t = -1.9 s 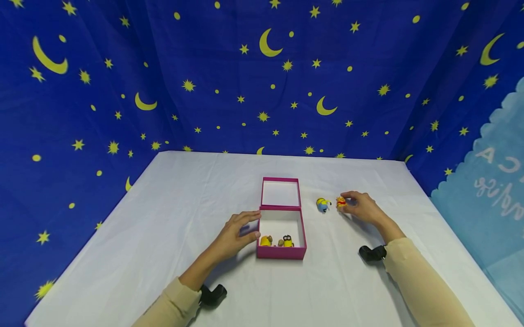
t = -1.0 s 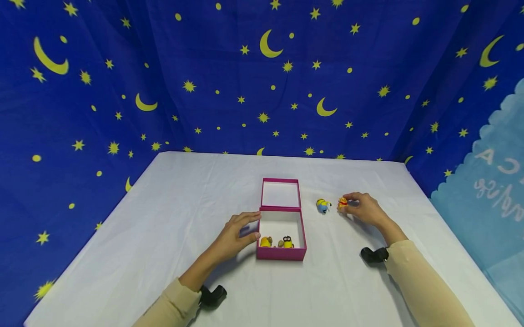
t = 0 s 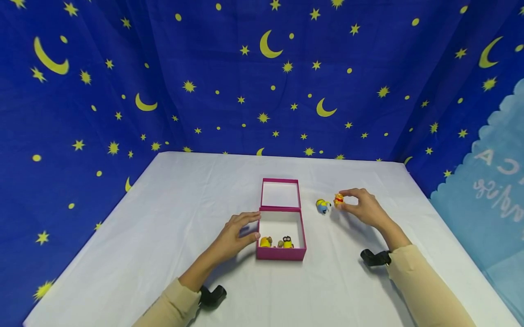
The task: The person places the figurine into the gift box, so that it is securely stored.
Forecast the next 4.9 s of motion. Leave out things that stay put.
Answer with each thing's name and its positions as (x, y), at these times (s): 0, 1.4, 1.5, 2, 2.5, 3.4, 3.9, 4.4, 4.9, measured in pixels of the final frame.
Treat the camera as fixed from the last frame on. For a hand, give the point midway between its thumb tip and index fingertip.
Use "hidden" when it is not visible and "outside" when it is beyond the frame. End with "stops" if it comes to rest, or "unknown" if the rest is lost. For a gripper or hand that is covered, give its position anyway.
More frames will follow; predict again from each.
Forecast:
Winnie the Pooh figurine with red shirt: (338, 201) (321, 204) (320, 203) (313, 207) (305, 209) (288, 214) (282, 216) (277, 218) (272, 220)
right hand: (336, 199) (318, 203) (317, 204) (311, 207) (302, 209) (286, 214) (280, 217) (273, 219) (269, 221)

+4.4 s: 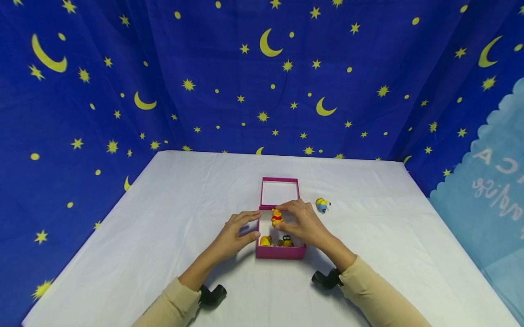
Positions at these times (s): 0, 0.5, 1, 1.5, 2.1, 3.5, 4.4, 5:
Winnie the Pooh figurine with red shirt: (277, 217) (272, 220) (269, 222) (267, 224) (266, 226) (265, 228) (272, 226) (272, 229)
right hand: (273, 219) (269, 220) (266, 223) (263, 225) (262, 226) (261, 227) (268, 227) (271, 230)

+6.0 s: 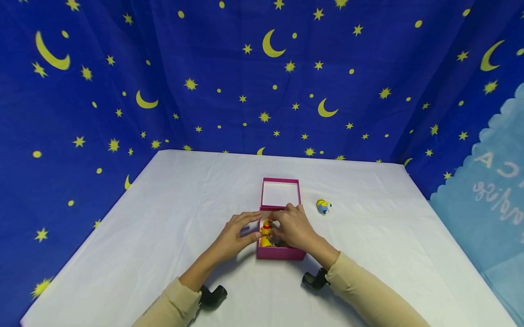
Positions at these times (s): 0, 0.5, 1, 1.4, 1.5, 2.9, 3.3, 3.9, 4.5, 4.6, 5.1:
right hand: (266, 227) (267, 227) (270, 224) (273, 219) (274, 218) (292, 203) (300, 198) (311, 194) (318, 195) (319, 196) (324, 197)

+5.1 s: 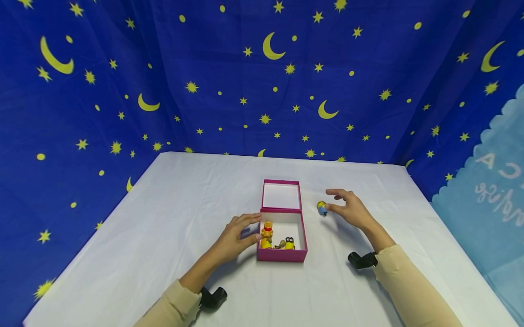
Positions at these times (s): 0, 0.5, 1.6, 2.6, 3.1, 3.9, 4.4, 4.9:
yellow minion figurine in blue overalls: (322, 208) (322, 208) (323, 208) (320, 207) (314, 207) stops
right hand: (325, 199) (327, 201) (326, 207) (321, 207) (314, 205) stops

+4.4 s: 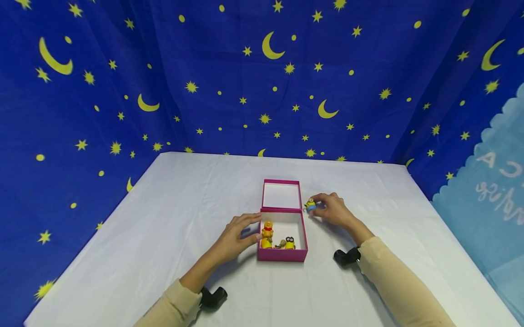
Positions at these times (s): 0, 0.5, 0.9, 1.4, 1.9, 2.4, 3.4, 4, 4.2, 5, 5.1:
yellow minion figurine in blue overalls: (310, 205) (313, 204) (314, 205) (309, 207) (300, 212) (292, 219) (286, 223) (285, 226) stops
right hand: (309, 207) (312, 204) (312, 205) (307, 209) (299, 215) (289, 220) (285, 224) (283, 227) stops

